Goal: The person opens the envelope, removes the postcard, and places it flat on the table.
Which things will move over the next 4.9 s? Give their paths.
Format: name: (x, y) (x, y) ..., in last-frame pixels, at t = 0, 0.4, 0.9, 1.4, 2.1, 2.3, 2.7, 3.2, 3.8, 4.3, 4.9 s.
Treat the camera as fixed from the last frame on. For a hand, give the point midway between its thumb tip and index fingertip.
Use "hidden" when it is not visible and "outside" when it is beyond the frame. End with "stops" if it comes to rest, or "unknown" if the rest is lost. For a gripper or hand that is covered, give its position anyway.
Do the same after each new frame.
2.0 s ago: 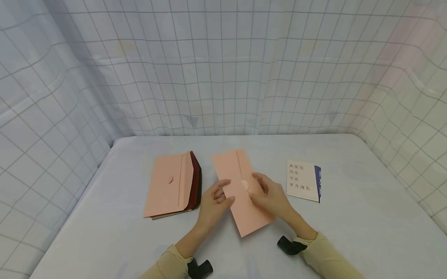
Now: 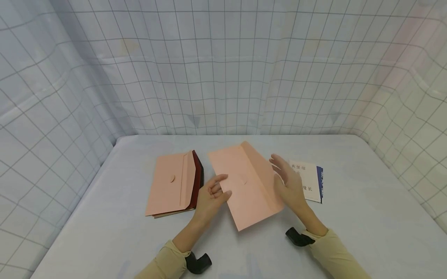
pink envelope: (245, 186) (246, 187) (246, 187) (246, 187) (246, 188) (246, 189) (248, 191) (252, 196) stops
left hand: (222, 185) (223, 185) (223, 185) (223, 185) (224, 185) (224, 186) (226, 189) (230, 193) stops
right hand: (266, 165) (266, 167) (265, 170) (258, 174) (253, 177) (251, 178) (250, 181) (248, 183) stops

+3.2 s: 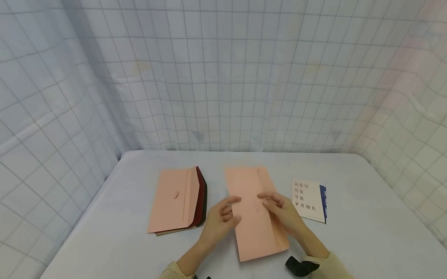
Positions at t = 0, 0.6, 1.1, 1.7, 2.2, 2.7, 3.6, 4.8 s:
pink envelope: (256, 212) (258, 213) (258, 212) (258, 211) (255, 210) (252, 208) (250, 207) (245, 205)
left hand: (234, 209) (235, 210) (235, 210) (234, 208) (230, 206) (227, 204) (224, 203) (220, 198)
right hand: (252, 198) (251, 200) (252, 200) (252, 199) (253, 199) (257, 197) (260, 195) (262, 196)

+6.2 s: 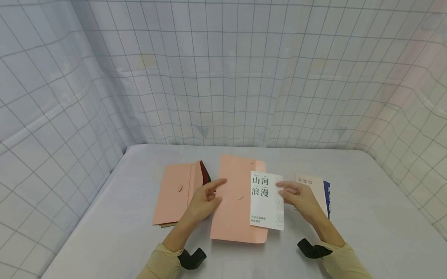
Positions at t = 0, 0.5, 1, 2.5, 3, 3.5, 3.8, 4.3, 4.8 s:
pink envelope: (240, 197) (238, 196) (234, 197) (214, 187) (201, 180) (191, 178) (186, 177) (180, 179) (174, 179)
white postcard with green Chinese characters: (267, 200) (268, 198) (270, 197) (278, 192) (281, 190) (286, 187) (288, 187) (294, 185) (301, 184)
left hand: (217, 189) (215, 188) (212, 188) (190, 176) (178, 171) (167, 169) (162, 169) (156, 170) (150, 171)
right hand: (270, 188) (272, 187) (274, 185) (283, 181) (286, 180) (291, 178) (293, 177) (298, 176) (304, 176)

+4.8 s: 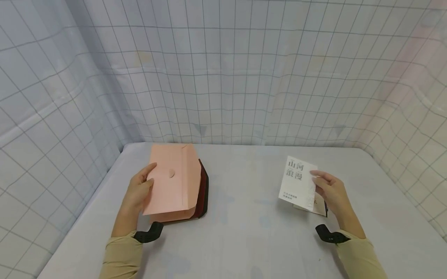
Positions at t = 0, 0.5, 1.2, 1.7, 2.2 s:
white postcard with green Chinese characters: (299, 183) (304, 185) (308, 189) (308, 191) (310, 194)
right hand: (303, 174) (307, 176) (311, 180) (313, 182) (315, 185)

